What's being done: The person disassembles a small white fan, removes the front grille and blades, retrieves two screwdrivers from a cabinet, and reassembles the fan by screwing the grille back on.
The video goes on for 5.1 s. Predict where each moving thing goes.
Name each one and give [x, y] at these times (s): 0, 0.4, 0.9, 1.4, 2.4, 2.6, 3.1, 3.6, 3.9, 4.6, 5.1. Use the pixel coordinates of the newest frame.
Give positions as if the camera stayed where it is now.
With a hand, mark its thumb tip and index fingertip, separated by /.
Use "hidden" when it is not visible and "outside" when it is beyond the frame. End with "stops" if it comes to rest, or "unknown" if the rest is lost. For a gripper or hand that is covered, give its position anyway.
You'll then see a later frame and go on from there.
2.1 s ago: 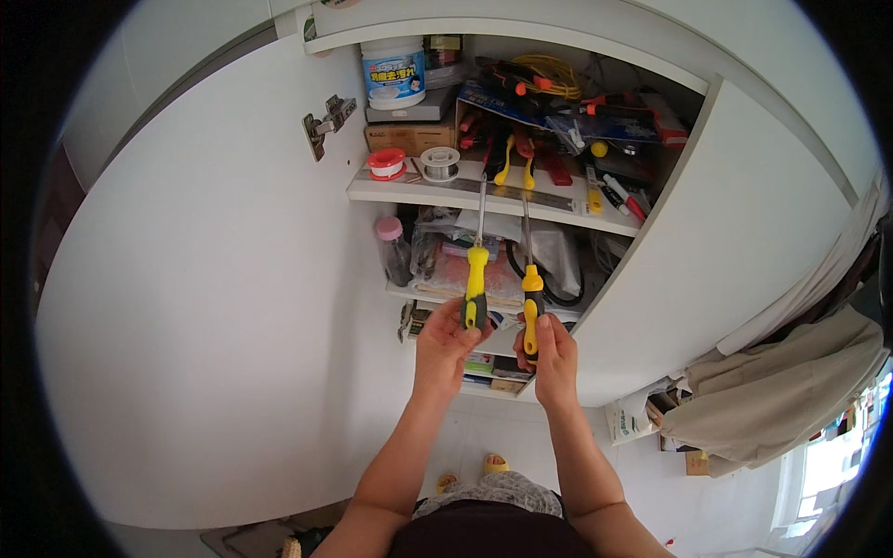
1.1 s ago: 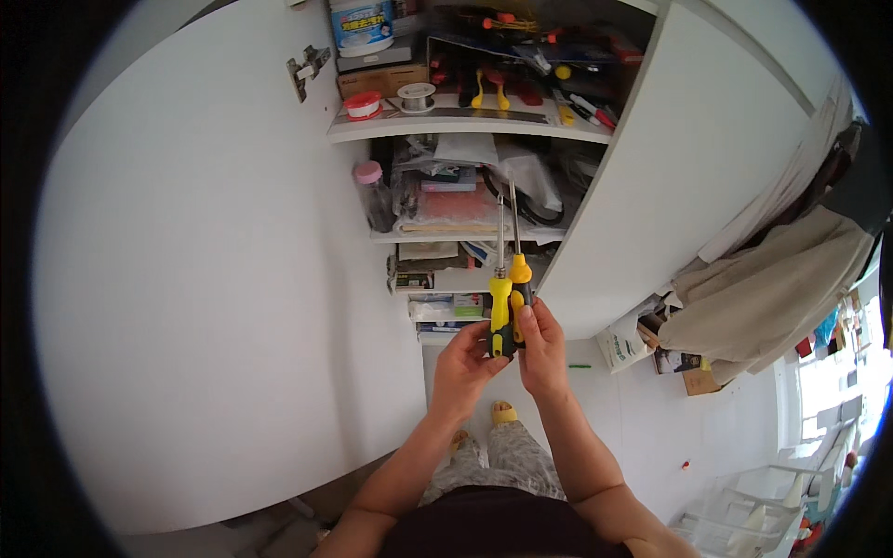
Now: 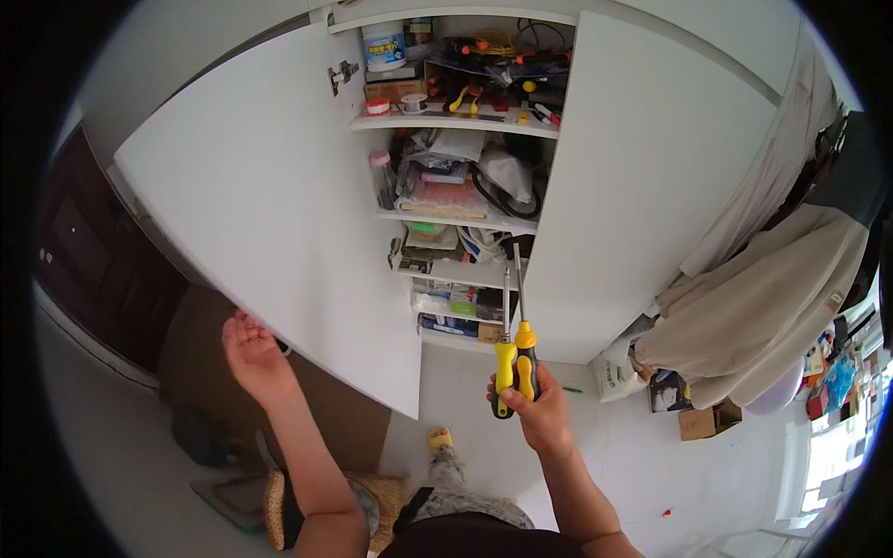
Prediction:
yellow and dark green screwdriver: [505, 350] [540, 345] [722, 434] [778, 505] [838, 479] hidden hidden hidden hidden hidden hidden
orange-yellow and black screwdriver: [525, 335] [561, 332] [734, 441] [780, 513] [838, 487] hidden hidden hidden hidden hidden hidden
white cabinet door: [286, 216] [417, 179] [626, 283] hidden hidden hidden hidden hidden hidden hidden hidden
left hand: [230, 327]/[235, 318] [425, 281]/[415, 257] [710, 403]/[713, 384] [782, 510]/[777, 516] [841, 479]/[835, 489] unknown
right hand: [501, 392]/[509, 365] [531, 387]/[540, 362] [704, 451]/[709, 443] [770, 516]/[768, 517] [837, 489]/[832, 489] unknown

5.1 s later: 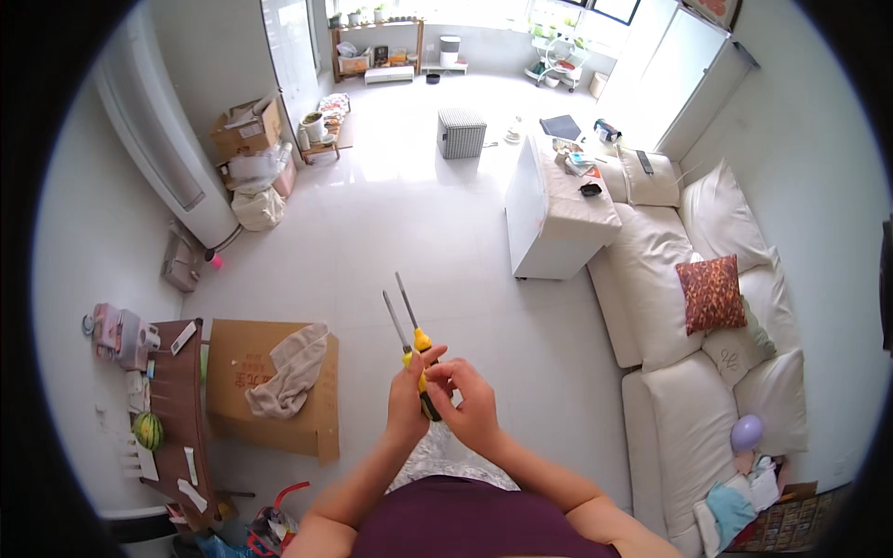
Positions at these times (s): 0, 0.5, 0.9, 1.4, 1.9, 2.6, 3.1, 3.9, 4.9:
yellow and dark green screwdriver: [410, 359] [471, 150] [489, 90] [513, 63] [549, 69] [555, 72] stops
orange-yellow and black screwdriver: [421, 339] [480, 144] [497, 88] [520, 64] [555, 74] [558, 77] stops
left hand: [413, 356]/[443, 352] [472, 141]/[487, 150] [489, 86]/[500, 93] [515, 59]/[522, 71] [550, 67]/[556, 78] [556, 70]/[560, 82] stops
right hand: [432, 385]/[434, 375] [484, 132]/[487, 129] [506, 73]/[508, 73] [558, 95]/[563, 96] [632, 158]/[639, 158] [643, 180]/[654, 179] stops

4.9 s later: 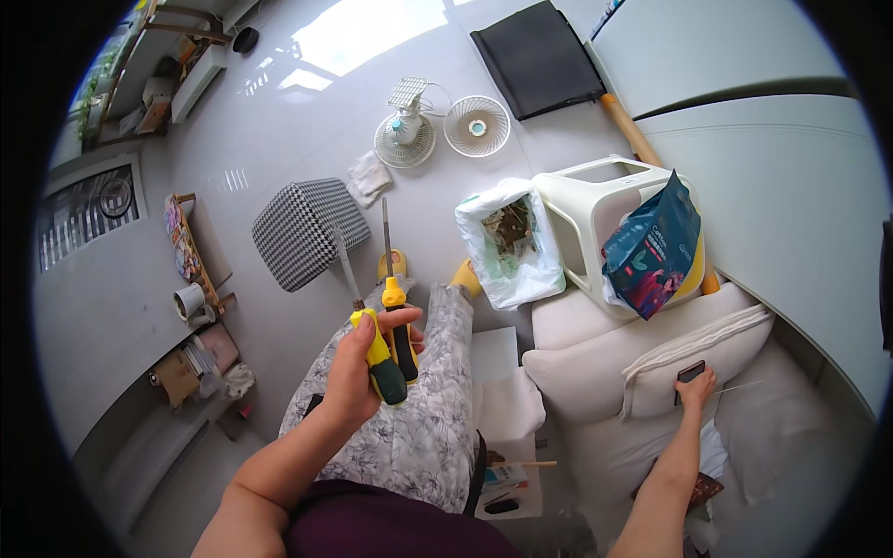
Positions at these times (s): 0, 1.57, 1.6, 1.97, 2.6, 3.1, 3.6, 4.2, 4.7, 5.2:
yellow and dark green screwdriver: [364, 319] [376, 148] [381, 151] [408, 168] [406, 173] [429, 182] [431, 187] [426, 193] [425, 195] [400, 173]
orange-yellow and black screwdriver: [393, 292] [387, 146] [392, 149] [424, 167] [422, 174] [442, 179] [443, 187] [440, 191] [439, 191] [425, 177]
left hand: [364, 314]/[415, 315] [377, 144]/[389, 162] [383, 147]/[395, 164] [407, 159]/[411, 164] [387, 163]/[392, 166] [394, 140]/[393, 130] [396, 144]/[396, 128] [400, 137]/[403, 123] [401, 129]/[405, 123] [400, 132]/[405, 131]
right hand: [677, 384]/[707, 367] [380, 163]/[379, 165] [385, 165]/[384, 167] [408, 172]/[414, 176] [403, 176]/[416, 186] [425, 184]/[435, 191] [421, 191]/[436, 206] [416, 198]/[433, 203] [410, 202]/[423, 204] [394, 183]/[404, 181]

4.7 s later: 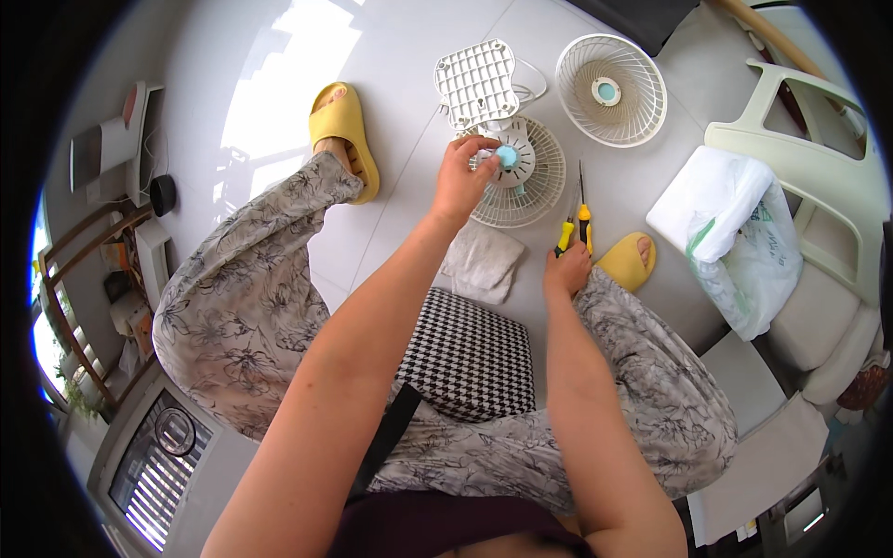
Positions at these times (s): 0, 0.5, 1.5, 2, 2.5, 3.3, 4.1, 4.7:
yellow and dark green screwdriver: [567, 230] [576, 249] [539, 200] [522, 189] [509, 186] [524, 184] [498, 185] [517, 185]
left hand: [494, 158]/[490, 144] [494, 164]/[489, 156] [501, 172]/[494, 157] [510, 160]/[500, 157] [515, 160]/[499, 158] [512, 164]/[528, 141] stops
right hand: [553, 253]/[573, 246] [581, 275]/[597, 261] [553, 212]/[570, 207] [529, 192]/[555, 194] [530, 200]/[528, 197] [550, 194]/[551, 192] [507, 191]/[504, 164] [528, 190]/[525, 140]

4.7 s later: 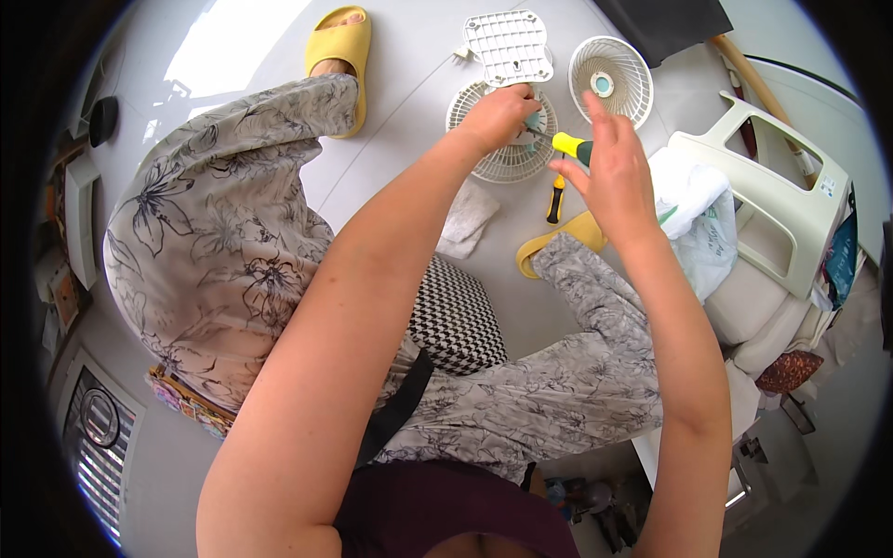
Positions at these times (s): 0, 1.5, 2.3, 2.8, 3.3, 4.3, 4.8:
yellow and dark green screwdriver: [562, 142] [561, 142] [581, 147] [578, 148] [575, 150] [581, 152] [594, 184]
small white clip fan: [508, 113] [511, 112] [520, 111] [520, 107] [519, 108] [519, 109] [526, 111]
left hand: [517, 129]/[536, 110] [517, 126]/[536, 110] [513, 128]/[532, 108] [508, 122]/[526, 104] [510, 127]/[531, 107] [509, 128]/[531, 108] [510, 137]/[507, 124]
right hand: [571, 148]/[580, 108] [567, 144]/[581, 98] [582, 145]/[599, 98] [565, 160]/[573, 111] [571, 158]/[592, 117] [589, 170]/[598, 123] [611, 198]/[627, 180]

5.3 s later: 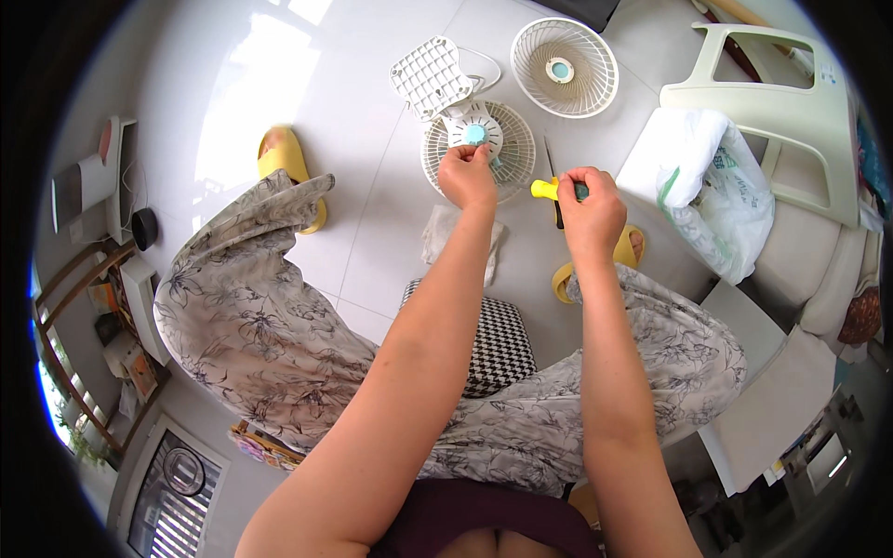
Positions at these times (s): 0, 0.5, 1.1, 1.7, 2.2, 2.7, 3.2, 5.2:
yellow and dark green screwdriver: [541, 190] [551, 199] [537, 205] [530, 204] [529, 217] stops
small white clip fan: [470, 130] [470, 130] [470, 130] [468, 125] [467, 104] [452, 103] [464, 94] [472, 100]
left hand: [486, 147]/[478, 156] [486, 185]/[485, 184] [509, 217]/[510, 215] [447, 205]/[456, 208] [444, 177]/[465, 190] [450, 77]/[422, 70] [437, 90]/[431, 78] [432, 162]/[425, 120]
right hand: [565, 177]/[572, 179] [578, 185]/[582, 188] [542, 188]/[551, 183] [536, 173]/[539, 170] [536, 145]/[525, 153] [521, 131]/[515, 143] [512, 152]/[514, 163] [502, 165]/[509, 124]

